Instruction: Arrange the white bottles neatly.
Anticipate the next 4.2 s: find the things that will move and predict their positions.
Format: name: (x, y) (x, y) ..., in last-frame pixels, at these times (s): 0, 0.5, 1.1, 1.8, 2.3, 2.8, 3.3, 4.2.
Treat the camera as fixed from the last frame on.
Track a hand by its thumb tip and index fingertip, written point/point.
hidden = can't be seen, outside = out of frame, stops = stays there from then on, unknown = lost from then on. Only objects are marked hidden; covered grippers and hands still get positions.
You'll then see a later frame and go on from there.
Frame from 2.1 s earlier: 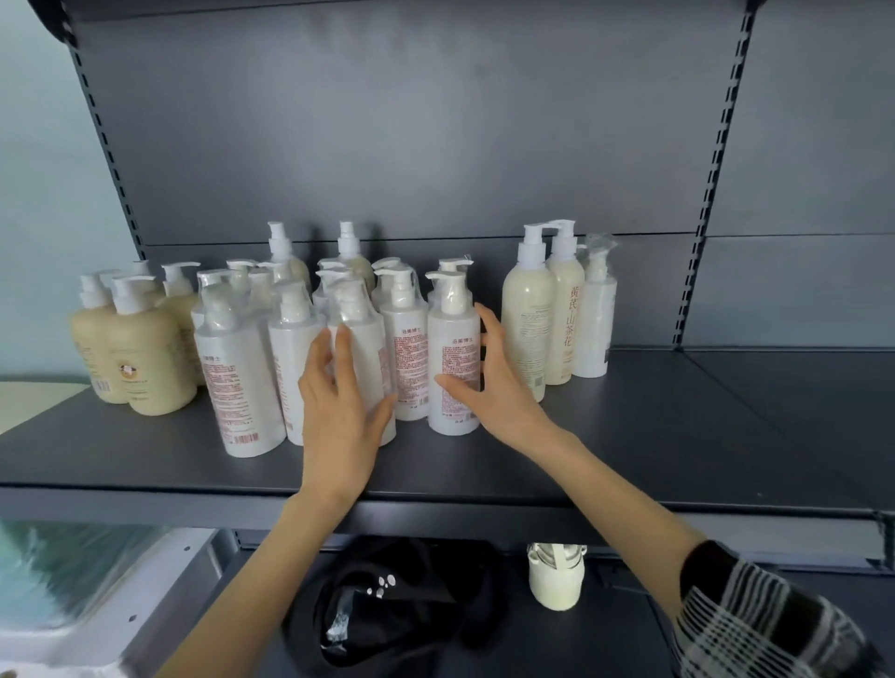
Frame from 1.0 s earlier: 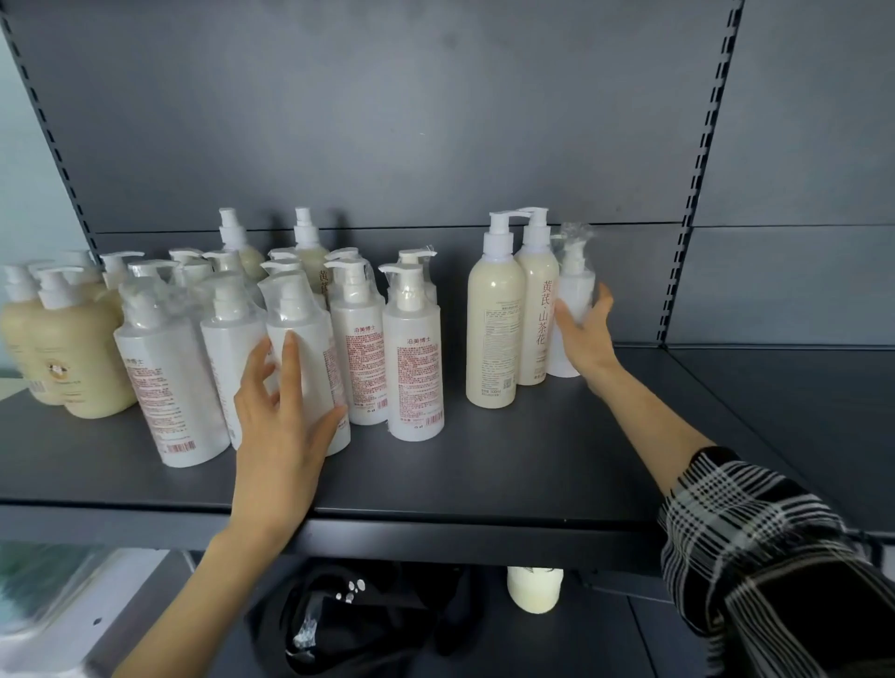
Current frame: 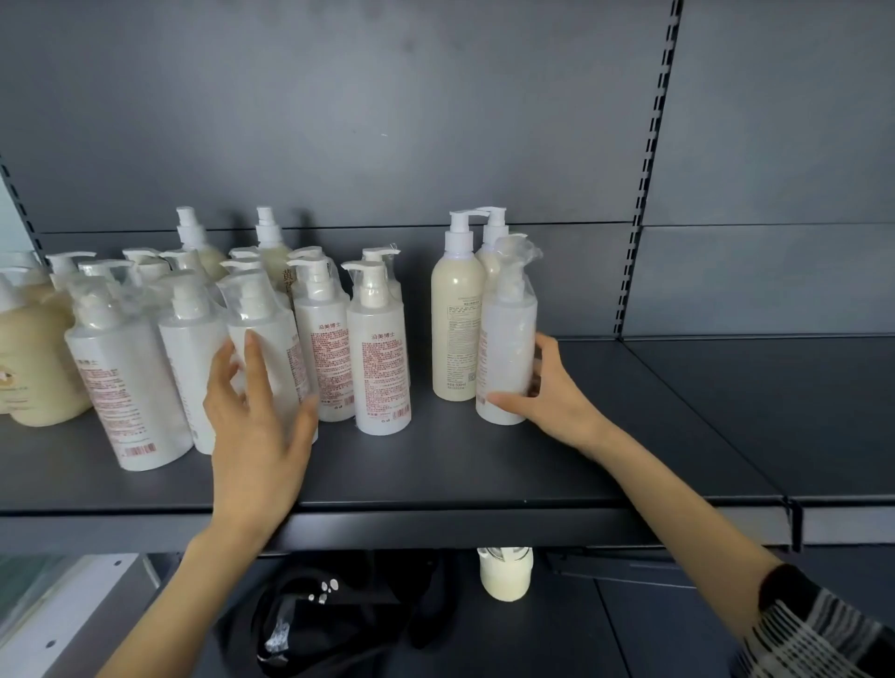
white pump bottle with loose plastic wrap: (506, 347) (515, 344) (521, 343) (498, 351) (491, 339) (493, 331) (502, 333) (502, 355)
white pump bottle with red label: hidden (526, 266) (526, 266) (526, 266) (526, 266) (519, 274) (540, 285) (608, 335)
left hand: (312, 393)/(246, 331) (515, 367)/(456, 292) (531, 359)/(489, 310) (505, 368)/(474, 309) (499, 375)/(463, 313) (504, 376)/(468, 316) (506, 376)/(471, 315) (522, 404)/(455, 306)
right hand: (486, 401)/(517, 335) (492, 393)/(522, 327) (488, 413)/(510, 349) (514, 382)/(516, 342) (532, 285)/(540, 257) (504, 283)/(507, 255) (526, 281)/(530, 261) (562, 367)/(599, 288)

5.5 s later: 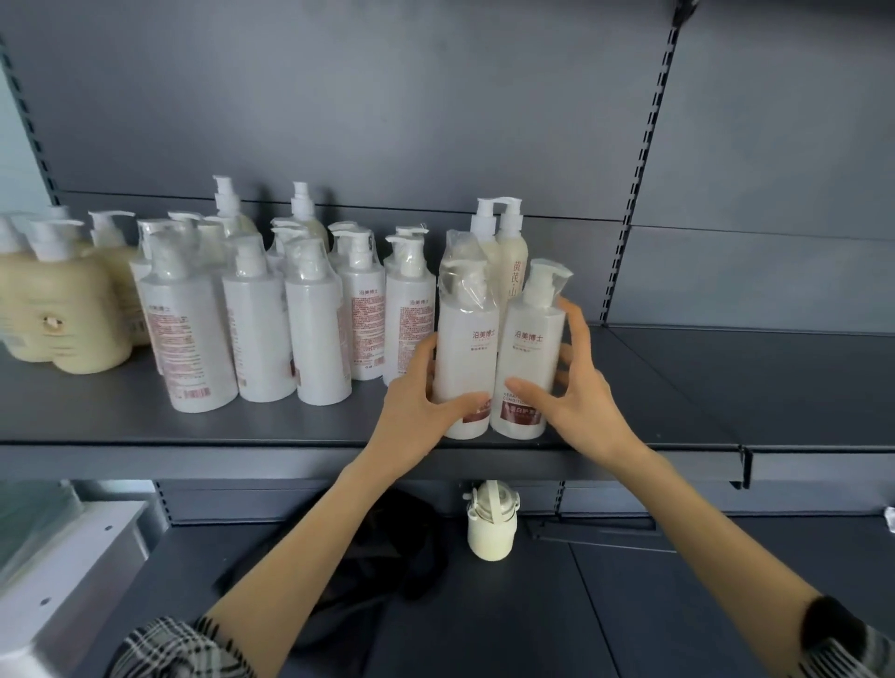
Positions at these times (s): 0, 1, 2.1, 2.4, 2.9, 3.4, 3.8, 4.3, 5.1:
white pump bottle with loose plastic wrap: (466, 356) (156, 331) (117, 324) (116, 325) (105, 326) (110, 324) (122, 328) stops
white pump bottle with red label: (529, 358) (337, 330) (191, 349) (210, 351) (233, 350) (252, 355) stops
tall cream pump bottle: (482, 252) (482, 252) (482, 252) (482, 252) (482, 252) (482, 252) (482, 252) (482, 252) (480, 273)
left hand: (486, 400)/(454, 334) (198, 391)/(159, 313) (138, 371)/(127, 306) (136, 373)/(107, 294) (129, 373)/(100, 291) (135, 370)/(89, 284) (35, 288)/outside (482, 319)/(473, 252) (495, 302)/(460, 250)
right hand: (508, 382)/(550, 294) (337, 360)/(381, 270) (191, 377)/(221, 290) (192, 378)/(241, 301) (213, 384)/(245, 313) (333, 340)/(350, 306) (470, 278)/(490, 257) (537, 279)/(553, 260) (505, 262)/(515, 237)

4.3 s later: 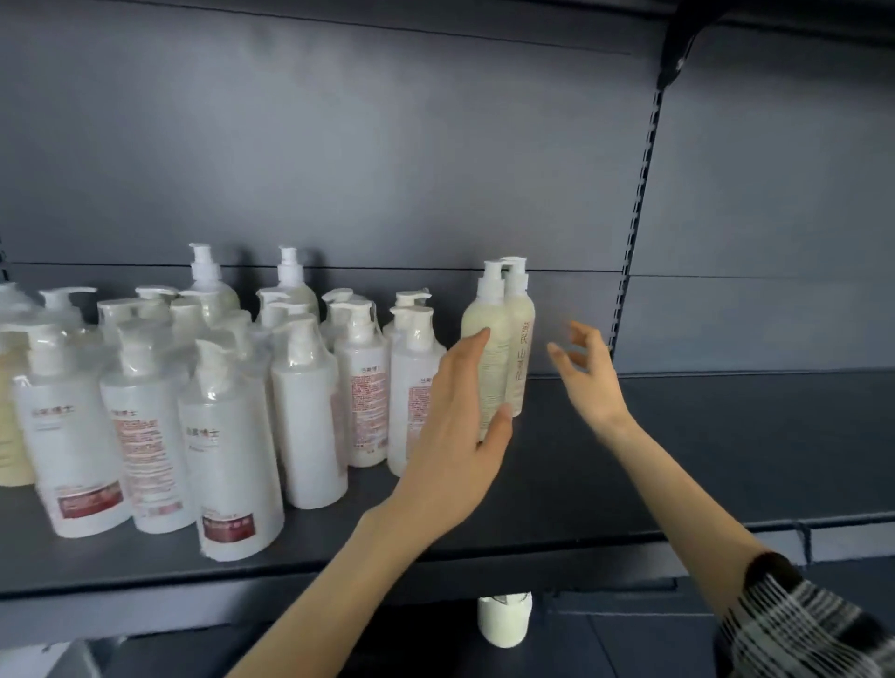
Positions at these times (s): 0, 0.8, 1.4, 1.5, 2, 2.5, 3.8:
tall cream pump bottle: (487, 343) (488, 337) (489, 337) (491, 335) (489, 336) (506, 343) (524, 336)
tall cream pump bottle: (517, 340) (519, 339) (542, 329) (544, 328) (556, 308) stops
left hand: (509, 402)/(494, 328) (505, 368)/(465, 314) (505, 365)/(462, 317) (507, 364)/(471, 312) (510, 378)/(468, 316) (515, 380)/(477, 328) (519, 395)/(503, 345)
right hand: (551, 342)/(564, 320) (512, 323)/(520, 295) (522, 363)/(560, 297) (526, 359)/(564, 294) (557, 328)/(589, 284) (512, 336)/(509, 311) (509, 357)/(538, 305)

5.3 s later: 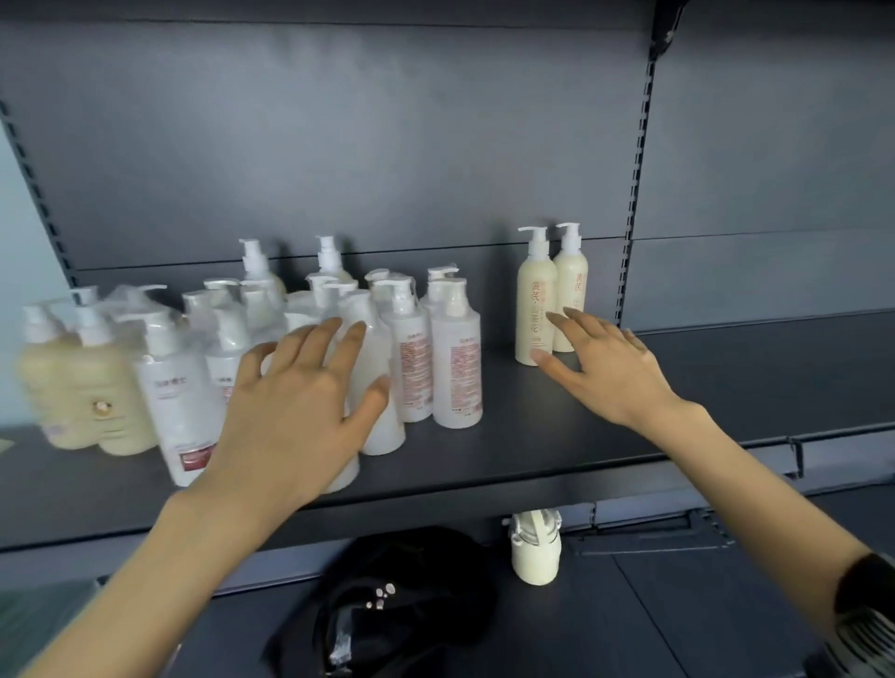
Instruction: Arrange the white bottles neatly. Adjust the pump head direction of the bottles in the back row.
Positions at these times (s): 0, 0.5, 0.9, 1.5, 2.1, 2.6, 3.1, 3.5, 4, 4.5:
tall cream pump bottle: (262, 291) (262, 291) (262, 291) (262, 291) (270, 292) (275, 290) (292, 292) (307, 294) (392, 288) (465, 291)
tall cream pump bottle: (331, 282) (331, 282) (331, 282) (331, 282) (340, 285) (384, 282) (466, 281) (482, 292) (495, 309) (533, 319)
left hand: (386, 376)/(360, 315) (211, 280)/(220, 222) (258, 226)/(248, 186) (263, 253)/(272, 231) (273, 253)/(273, 250) (273, 254)/(279, 253) (296, 256)/(299, 255) (317, 262)/(322, 259) (395, 246)/(397, 247) (470, 243)/(469, 243)
right hand: (537, 351)/(549, 310) (432, 291)/(455, 252) (337, 212)/(350, 177) (317, 255)/(321, 214) (326, 259)/(319, 241) (375, 254)/(361, 240) (455, 250)/(445, 233) (471, 244)/(456, 230) (489, 245)/(472, 231) (525, 246)/(513, 230)

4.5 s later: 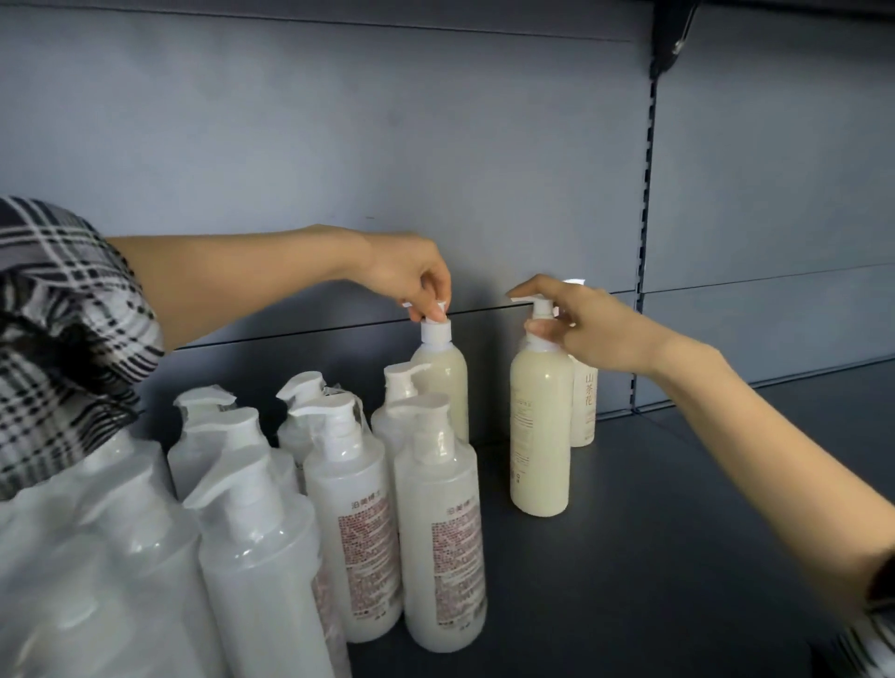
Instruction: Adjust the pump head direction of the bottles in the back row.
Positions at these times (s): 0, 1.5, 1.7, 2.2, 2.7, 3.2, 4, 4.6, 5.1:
tall cream pump bottle: (439, 384) (490, 398) (490, 398) (490, 398) hidden hidden hidden hidden hidden
tall cream pump bottle: (540, 419) (594, 422) (594, 422) (594, 422) (594, 422) hidden hidden hidden hidden
white pump bottle with red label: (2, 472) (2, 472) (2, 472) (2, 472) (2, 472) (3, 482) (78, 458) (112, 449) (104, 454)
white pump bottle with red label: (113, 460) (113, 460) (113, 460) (113, 460) (113, 460) (95, 469) (158, 446) (187, 434) (185, 439)
left hand: (442, 316)/(440, 315) (332, 269)/(321, 234) (215, 258)/(211, 233) outside outside/(20, 353) (33, 441)/(26, 429) (111, 407)/(107, 386) (140, 384)/(126, 374) (134, 388)/(106, 377)
right hand: (524, 319)/(503, 296) (474, 304)/(469, 255) (409, 277)/(410, 245) (231, 303)/(265, 263) (104, 352)/(163, 296) (56, 446)/(99, 427) (148, 423)/(146, 389) (182, 399)/(171, 374) (175, 403)/(172, 375)

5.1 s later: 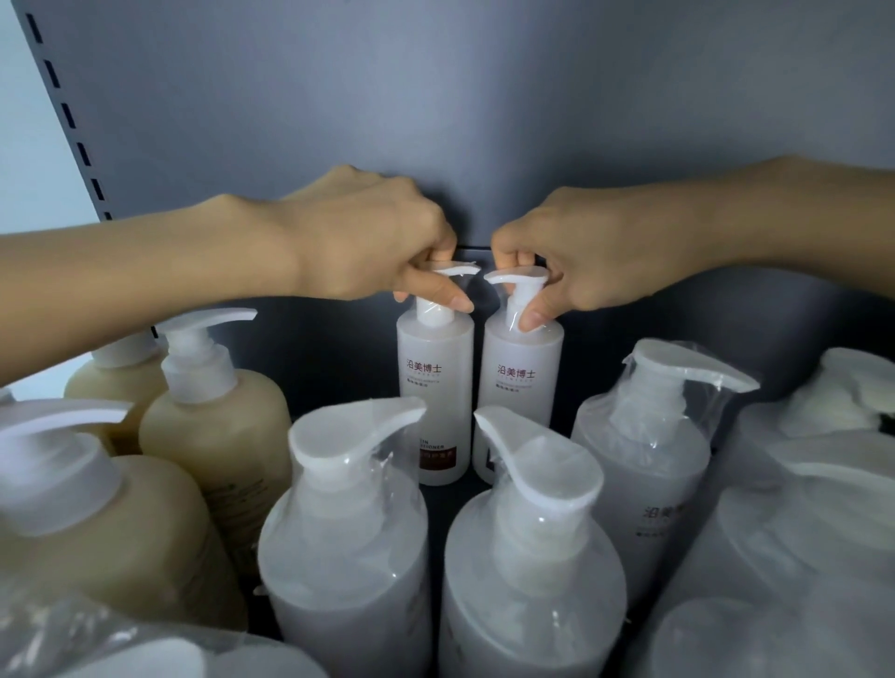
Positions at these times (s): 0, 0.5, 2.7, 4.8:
white pump bottle with red label: (636, 482) (636, 482) (615, 432) (605, 394)
left hand: (474, 301)/(422, 275) (450, 349)/(465, 281) (456, 309)/(493, 271) (449, 301)/(474, 270)
right hand: (510, 330)/(521, 292) (520, 376)/(513, 291) (598, 417)/(576, 353) unknown

